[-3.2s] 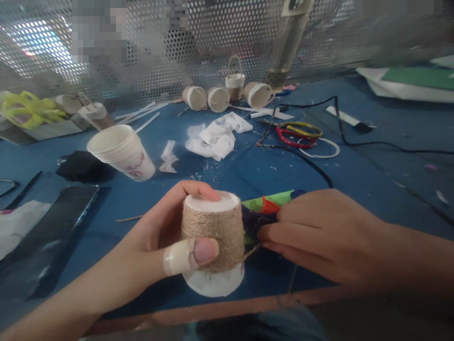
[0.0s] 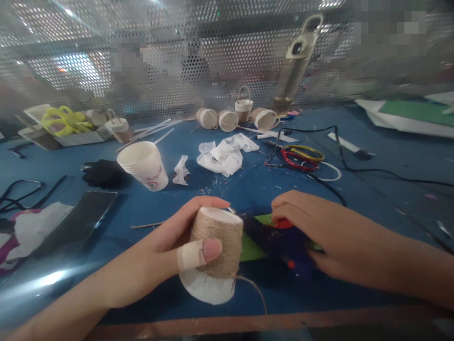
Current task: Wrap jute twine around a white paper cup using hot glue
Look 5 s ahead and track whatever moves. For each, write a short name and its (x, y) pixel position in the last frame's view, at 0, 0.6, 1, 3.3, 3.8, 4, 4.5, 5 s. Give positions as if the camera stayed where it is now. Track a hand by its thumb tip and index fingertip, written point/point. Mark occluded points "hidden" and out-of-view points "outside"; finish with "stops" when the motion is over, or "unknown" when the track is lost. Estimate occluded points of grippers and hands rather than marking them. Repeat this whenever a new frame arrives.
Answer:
twine-wrapped paper cup: (214, 254) (201, 217) (207, 224) stops
blue hot glue gun: (282, 243) (345, 221) (351, 258) hidden (351, 270) (351, 273) (350, 272) (352, 286)
jute twine strand: (255, 288) (252, 281) (264, 278) (257, 277) (259, 278) (258, 279) (257, 282) (259, 285)
left hand: (222, 238)/(227, 210) (199, 202)/(200, 177) (198, 217)/(206, 181) (198, 207)/(208, 178) (199, 213)/(207, 178) (198, 215)/(207, 178) (200, 215)/(208, 177) (199, 218)/(207, 180)
right hand: (301, 232)/(274, 229) (298, 215)/(307, 224) (291, 250)/(316, 247) unknown

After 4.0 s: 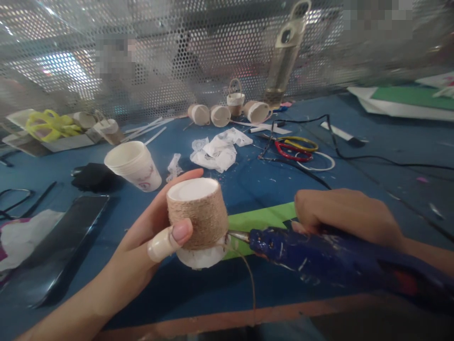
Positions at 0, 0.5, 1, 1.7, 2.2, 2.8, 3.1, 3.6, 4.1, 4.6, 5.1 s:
twine-wrapped paper cup: (199, 222) (198, 222) (202, 223) (201, 217) (192, 208) (204, 217) (205, 217) (207, 218) (206, 216) (185, 208) (192, 216)
blue hot glue gun: (344, 260) (343, 260) (345, 274) (335, 262) (333, 258) (337, 267) (340, 276) (341, 277) (339, 269) (315, 235) (271, 225)
jute twine strand: (250, 275) (249, 278) (252, 280) (250, 278) (242, 274) (252, 279) (253, 286) (256, 288) (254, 284) (240, 267) (242, 266)
left hand: (186, 213)/(197, 175) (188, 213)/(198, 173) (188, 217)/(197, 177) (198, 231)/(195, 176) (189, 209)/(183, 170) (206, 219)/(203, 179) (204, 219)/(203, 179) (213, 219)/(206, 182) (213, 219)/(203, 183) (177, 200)/(178, 169) (187, 198)/(192, 174)
right hand: (295, 210)/(325, 239) (296, 210)/(319, 234) (289, 220)/(318, 244) (290, 213)/(306, 239) (290, 213)/(307, 238) (286, 217)/(316, 244) (286, 219)/(317, 249) (285, 219)/(316, 249) (284, 217)/(315, 246) (292, 213)/(295, 222) (279, 233)/(248, 208)

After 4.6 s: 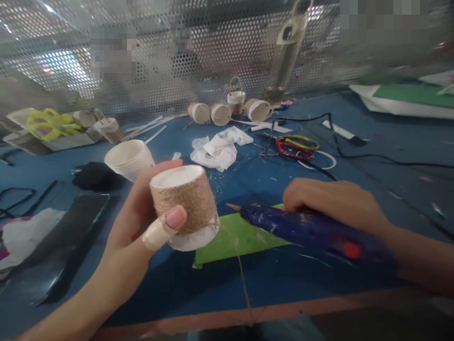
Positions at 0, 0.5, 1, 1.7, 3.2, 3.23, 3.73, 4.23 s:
twine-wrapped paper cup: (186, 207) (192, 214) (192, 215) (203, 223) (214, 232) (214, 232) (212, 263) (213, 263)
blue hot glue gun: (316, 234) (271, 224) (250, 220) (250, 220) (250, 220) (250, 220) (250, 220) (276, 233)
jute twine strand: (240, 265) (243, 265) (241, 263) (247, 234) (276, 279) (275, 280) (258, 295) (256, 293)
left hand: (178, 199)/(178, 167) (187, 197)/(193, 173) (194, 196)/(192, 174) (183, 209)/(196, 177) (197, 228)/(209, 185) (197, 229)/(210, 186) (214, 251)/(227, 211) (229, 266)/(233, 219)
right hand: (293, 212)/(296, 221) (280, 232)/(249, 207) (250, 244)/(243, 247) (248, 226)/(257, 246) (251, 227)/(271, 254) (252, 226)/(271, 253) (287, 218)/(250, 211) (294, 222)/(272, 226)

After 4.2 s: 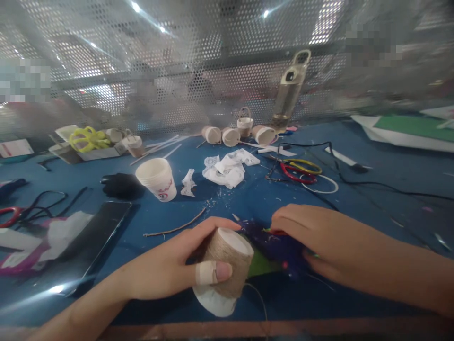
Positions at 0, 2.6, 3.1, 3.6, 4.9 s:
twine-wrapped paper cup: (224, 269) (207, 232) (208, 233) (226, 270) (211, 231)
blue hot glue gun: (280, 249) (325, 263) (326, 265) hidden hidden
jute twine strand: (261, 298) (254, 285) (257, 286) hidden (249, 276)
left hand: (239, 271)/(241, 233) (194, 198)/(213, 189) (194, 200)/(211, 190) (241, 260)/(245, 227) (209, 197)/(212, 190)
right hand: (297, 241)/(277, 244) (289, 237)/(307, 254) (287, 231)/(309, 254) unknown

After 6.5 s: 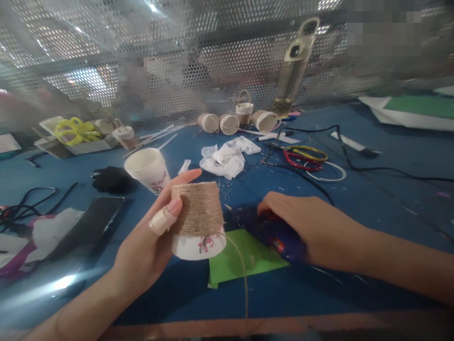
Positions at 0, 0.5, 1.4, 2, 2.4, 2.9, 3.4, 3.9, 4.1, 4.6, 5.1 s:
twine-wrapped paper cup: (199, 220) (215, 231) (228, 243) (243, 257) (239, 258) (220, 242) (219, 246) (223, 243) (229, 249) (212, 233) (211, 243)
blue hot glue gun: (275, 234) (258, 225) (258, 225) (258, 225) (258, 225) (258, 225) (258, 225) (258, 225) (258, 225) (258, 225) (267, 233)
jute twine strand: (243, 267) (262, 272) (262, 240) (303, 290) (301, 292) (302, 292) (304, 300) (302, 299) (300, 298) (284, 279) (248, 289)
left hand: (174, 184)/(194, 174) (202, 207)/(207, 184) (201, 234)/(216, 199) (219, 270)/(244, 225) (228, 277)/(244, 214) (211, 227)/(219, 188) (216, 230)/(224, 199) (207, 214)/(224, 196) (209, 227)/(228, 198) (198, 205)/(212, 186) (212, 208)/(224, 201)
right hand: (265, 237)/(259, 220) (263, 269)/(263, 248) (260, 228)/(270, 240) (264, 230)/(266, 246) (263, 232)/(264, 247) (264, 235)/(266, 249) (265, 247)/(268, 260) (267, 248)/(270, 263) (270, 240)/(268, 260) (269, 230)/(263, 231) (288, 232)/(265, 226)

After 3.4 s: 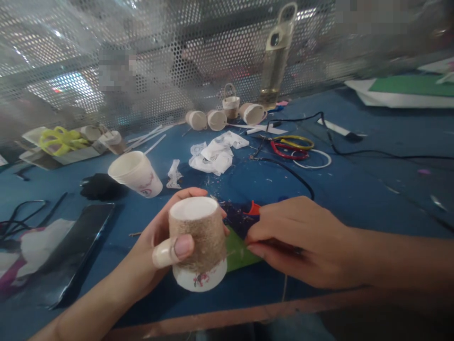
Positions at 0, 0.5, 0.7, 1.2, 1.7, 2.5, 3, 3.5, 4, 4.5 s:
twine-wrapped paper cup: (199, 242) (205, 240) (211, 244) (196, 230) (195, 241) (176, 215) (180, 227) (185, 244) (191, 246) (194, 234)
blue hot glue gun: (241, 219) (241, 219) (241, 219) (241, 219) (255, 225) (312, 222) (309, 234) (305, 245) (302, 255) (296, 251)
jute twine strand: (285, 286) (283, 285) (282, 284) (265, 268) (231, 281) (215, 277) (217, 275) (216, 285) (217, 285) (221, 284)
left hand: (191, 228)/(206, 196) (185, 213)/(208, 193) (189, 226)/(211, 194) (178, 204)/(196, 184) (192, 206)/(210, 198) (158, 176)/(192, 179) (165, 180)/(198, 185) (180, 200)/(206, 198) (194, 208)/(210, 201) (195, 201)/(199, 193)
right hand: (248, 239)/(253, 251) (250, 239)/(255, 254) (253, 231)/(254, 251) (252, 222)/(249, 223) (276, 222)/(254, 218) (276, 209)/(278, 215) unknown

